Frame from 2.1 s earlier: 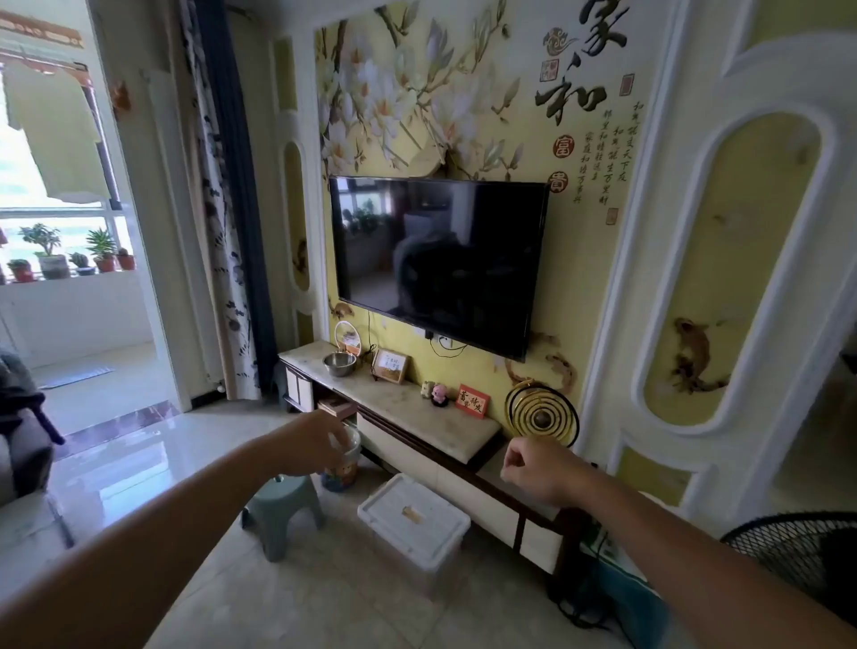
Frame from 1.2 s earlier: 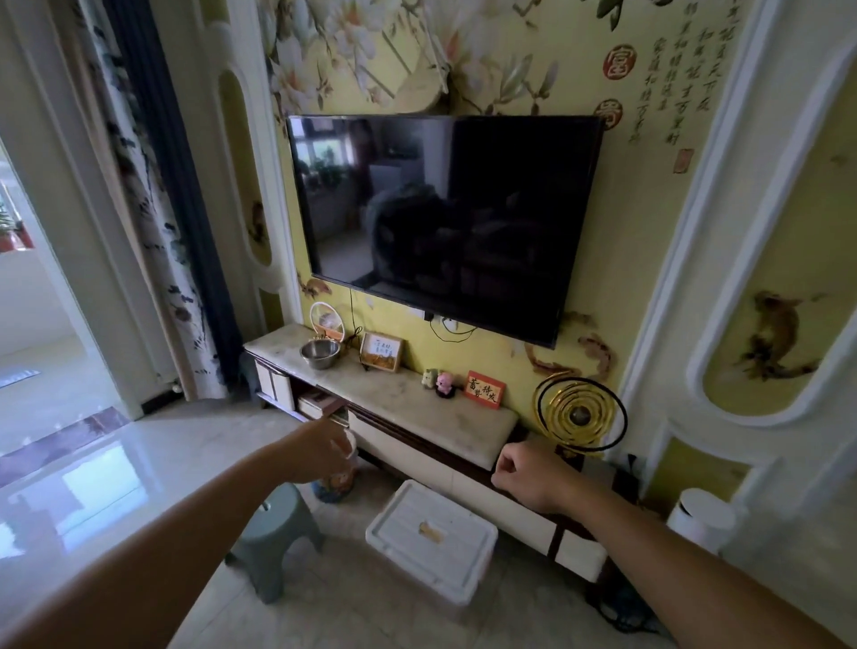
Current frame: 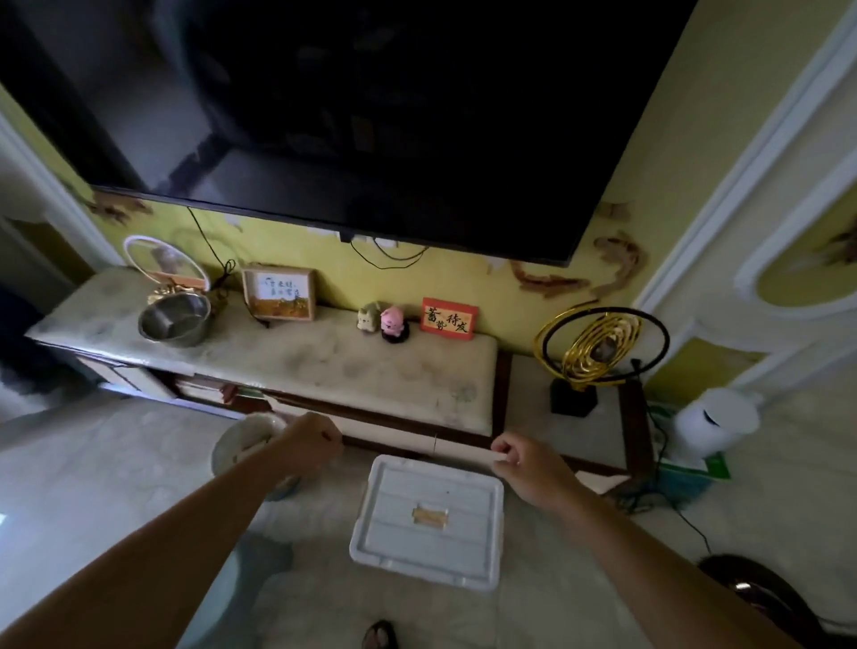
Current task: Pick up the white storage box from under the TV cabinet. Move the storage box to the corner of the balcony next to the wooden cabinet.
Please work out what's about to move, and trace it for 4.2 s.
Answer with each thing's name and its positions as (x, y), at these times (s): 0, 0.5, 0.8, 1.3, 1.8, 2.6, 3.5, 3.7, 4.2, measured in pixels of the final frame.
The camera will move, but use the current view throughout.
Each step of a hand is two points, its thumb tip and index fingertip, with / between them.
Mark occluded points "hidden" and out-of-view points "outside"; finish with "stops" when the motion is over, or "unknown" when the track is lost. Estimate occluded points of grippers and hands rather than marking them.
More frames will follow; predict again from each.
white storage box with tan handle: (428, 519) (428, 519) (428, 519) (428, 519) (429, 519) (421, 517) (332, 370) (304, 367) (144, 478)
left hand: (346, 458)/(341, 462) (363, 460)/(360, 457) (370, 485)/(371, 485) (370, 489)/(357, 485) (374, 496)/(375, 502) (343, 505)/(339, 516) (120, 357)/(151, 384) (52, 365)/(85, 397) outside
right hand: (488, 462)/(486, 452) (511, 480)/(510, 483) (500, 501)/(500, 503) (495, 508)/(503, 512) (493, 512)/(493, 525) (500, 484)/(502, 502) (469, 296)/(478, 322) (446, 269)/(453, 295) (263, 287)/(303, 313)

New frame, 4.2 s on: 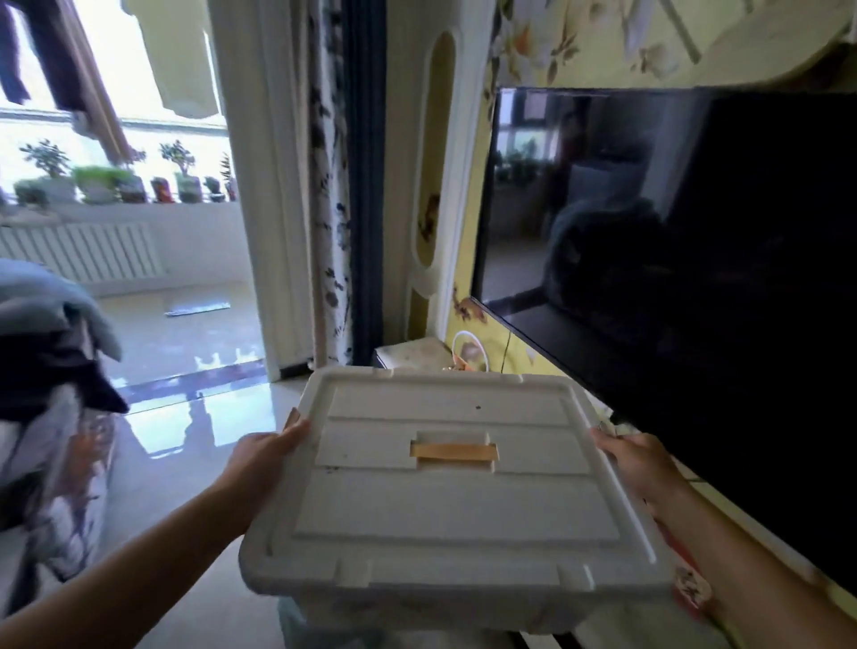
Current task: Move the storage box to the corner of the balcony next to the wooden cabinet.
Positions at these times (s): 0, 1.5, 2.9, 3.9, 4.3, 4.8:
white storage box with tan handle: (454, 482) (87, 325) (123, 205) (138, 179) (156, 178) (177, 179)
left hand: (309, 418)/(308, 453) outside (45, 189)/(49, 203) (87, 165)/(87, 173) (118, 168)/(118, 175) (161, 172)/(162, 175)
right hand: (587, 429)/(596, 461) (197, 278)/(207, 296) (182, 192)/(185, 199) (186, 173)/(187, 182) (200, 176)/(197, 172) (210, 184)/(200, 178)

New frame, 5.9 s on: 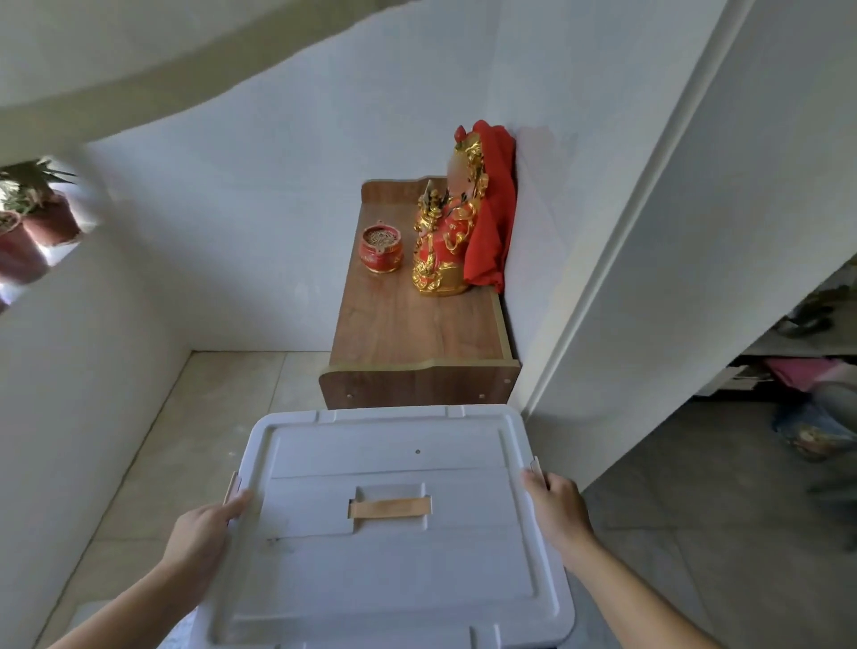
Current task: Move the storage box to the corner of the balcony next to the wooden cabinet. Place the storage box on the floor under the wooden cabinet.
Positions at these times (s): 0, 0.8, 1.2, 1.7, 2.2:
white storage box with tan handle: (390, 519) (389, 533) (391, 551) (393, 552) (399, 547)
left hand: (253, 492)/(251, 521) (305, 516)/(293, 536) (315, 551)/(310, 561) (322, 555)/(325, 557) (331, 550)/(334, 554)
right hand: (524, 471)/(543, 499) (487, 512)/(488, 529) (473, 524)/(477, 537) (463, 531)/(467, 541) (464, 526)/(467, 535)

